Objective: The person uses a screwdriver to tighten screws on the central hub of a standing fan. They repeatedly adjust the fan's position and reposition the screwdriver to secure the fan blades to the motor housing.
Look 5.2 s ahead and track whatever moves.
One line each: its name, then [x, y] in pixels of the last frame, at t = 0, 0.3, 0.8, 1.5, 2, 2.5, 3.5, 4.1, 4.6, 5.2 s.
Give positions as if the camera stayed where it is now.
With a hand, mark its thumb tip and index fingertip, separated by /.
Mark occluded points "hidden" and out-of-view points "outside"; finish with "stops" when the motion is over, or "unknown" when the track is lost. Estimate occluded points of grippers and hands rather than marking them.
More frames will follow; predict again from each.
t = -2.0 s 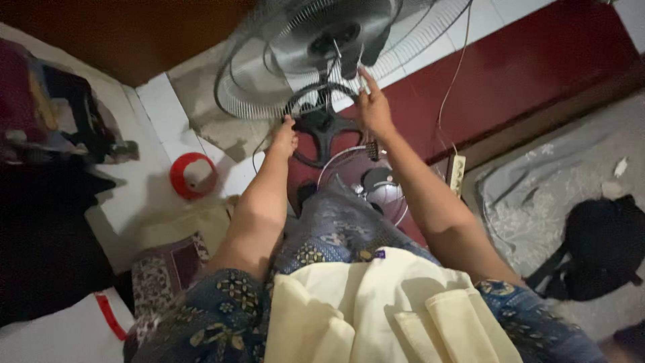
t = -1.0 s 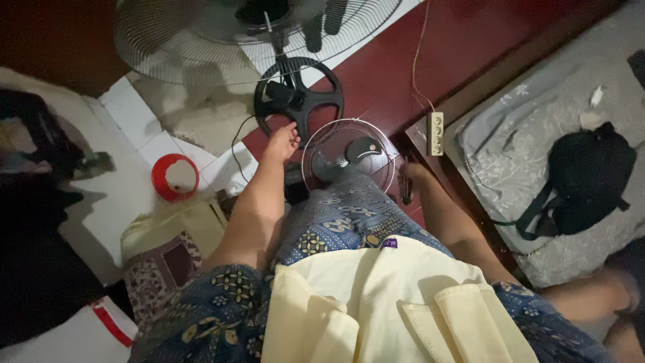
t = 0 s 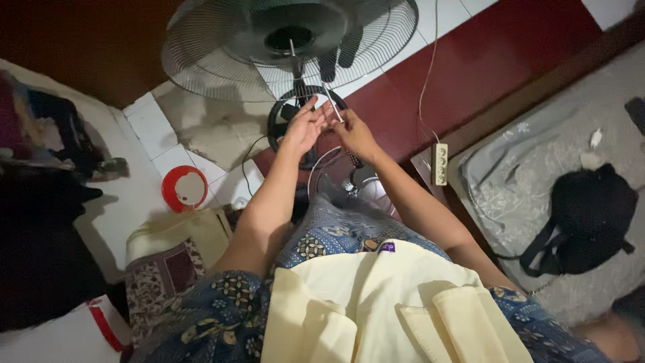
flag-patterned screwdriver: [344, 131] [320, 114] [314, 107] [324, 107] [324, 110] [328, 103] [338, 136] [348, 143] [334, 118] [332, 118]
left hand: [316, 117]/[317, 98] [290, 96]/[287, 74] [280, 88]/[278, 64] [285, 88]/[286, 61] [285, 86]/[287, 64] [286, 100]/[296, 79] [296, 113]/[311, 92] [298, 115]/[314, 91] [299, 112]/[317, 86] [302, 109]/[315, 87]
right hand: [334, 123]/[337, 120] [311, 114]/[313, 100] [308, 113]/[307, 97] [323, 118]/[315, 98] [324, 121]/[315, 103] [327, 114]/[320, 101] [322, 130]/[300, 108] [326, 132]/[300, 107] [309, 115]/[305, 104] [308, 105]/[312, 103]

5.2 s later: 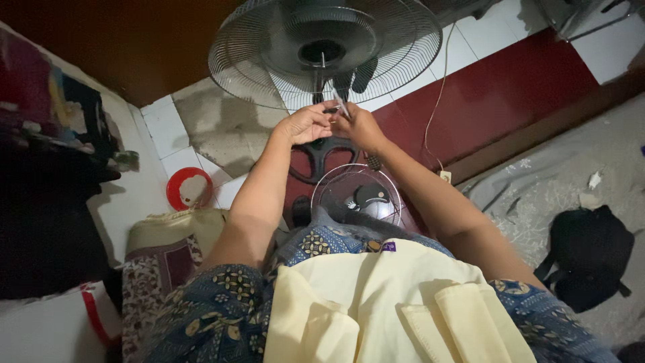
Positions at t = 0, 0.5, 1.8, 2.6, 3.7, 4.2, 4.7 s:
flag-patterned screwdriver: [357, 131] [351, 120] [344, 109] stops
standing fan with wire guard: [322, 52] [336, 64] [345, 59] [350, 59] stops
left hand: [329, 121]/[342, 103] [311, 131]/[313, 132] [307, 125]/[318, 130] [310, 126]/[319, 132] [311, 125]/[319, 137] [313, 126]/[318, 130] [312, 127]/[319, 129]
right hand: [336, 118]/[339, 116] [347, 89]/[341, 92] [345, 78]/[343, 84] [348, 78]/[348, 80] [353, 77]/[350, 83] stops

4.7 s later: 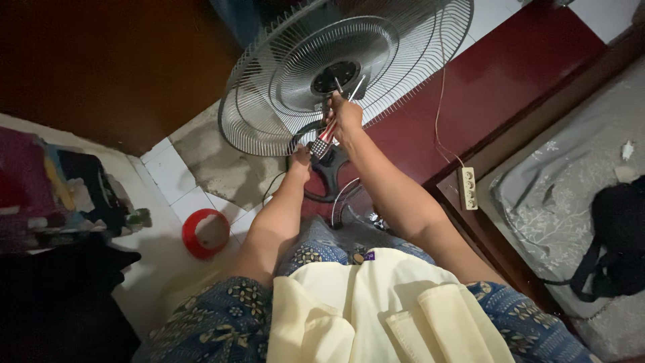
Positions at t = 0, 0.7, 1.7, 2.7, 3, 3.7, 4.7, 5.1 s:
standing fan with wire guard: [335, 78] [338, 79] [340, 78] [334, 75] [334, 75] [328, 76] [319, 83] [319, 84]
left hand: [306, 143]/[313, 145] [301, 140]/[312, 146] [306, 142]/[312, 145] [297, 134]/[305, 142] [290, 125]/[299, 131] [283, 128]/[293, 134] [315, 100]/[316, 105] [315, 96]/[317, 103]
right hand: [334, 92]/[333, 101] [339, 95]/[336, 95] [340, 93]/[337, 94] [335, 92]/[335, 90] [334, 90]/[334, 87] [328, 89]/[326, 88] [323, 96]/[323, 94] [319, 96]/[322, 95]

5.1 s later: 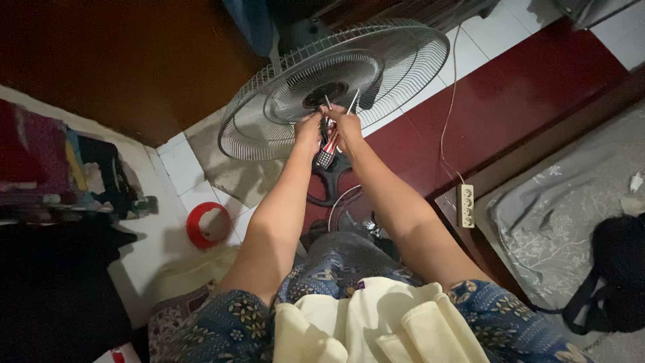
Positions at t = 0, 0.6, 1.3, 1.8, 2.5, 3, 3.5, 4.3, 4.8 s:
flag-patterned screwdriver: [337, 134] [357, 199] [355, 152] [353, 151] [360, 152] [349, 147] [347, 148] [346, 148] [347, 154]
left hand: [322, 107]/[324, 114] [321, 104]/[321, 110] [325, 110]/[323, 116] [324, 112]/[325, 118] [325, 115]/[325, 120] [326, 105]/[328, 108] [325, 105]/[330, 113] [309, 136]/[313, 138] [281, 141]/[289, 148]
right hand: [326, 109]/[328, 107] [342, 166]/[343, 180] [351, 161]/[359, 146] [349, 160]/[355, 146] [359, 159]/[361, 145] [345, 153]/[352, 140] [341, 154]/[350, 142] [342, 154]/[352, 149] [345, 151]/[346, 159]

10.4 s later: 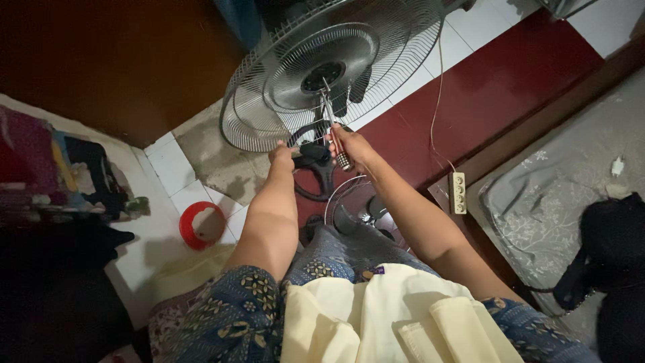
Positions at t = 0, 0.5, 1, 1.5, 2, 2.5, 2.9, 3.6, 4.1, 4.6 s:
standing fan with wire guard: [324, 78] [321, 83] [318, 84] [316, 84] [318, 84] [319, 85] [316, 85] [311, 86] stops
left hand: [282, 139]/[282, 142] [310, 132]/[312, 132] [308, 107]/[316, 110] [306, 106]/[311, 109] [307, 102]/[312, 108] [308, 98]/[314, 107] [306, 98]/[314, 107] [303, 99]/[315, 105] [306, 101]/[317, 109] [305, 105]/[311, 108]
right hand: [336, 125]/[329, 140] [339, 133]/[348, 133] [337, 128]/[348, 129] [333, 131]/[345, 134] [337, 129]/[346, 130] [333, 131]/[341, 132] [326, 121]/[326, 133] [321, 126]/[321, 127] [325, 125]/[317, 125] [333, 136]/[335, 133]

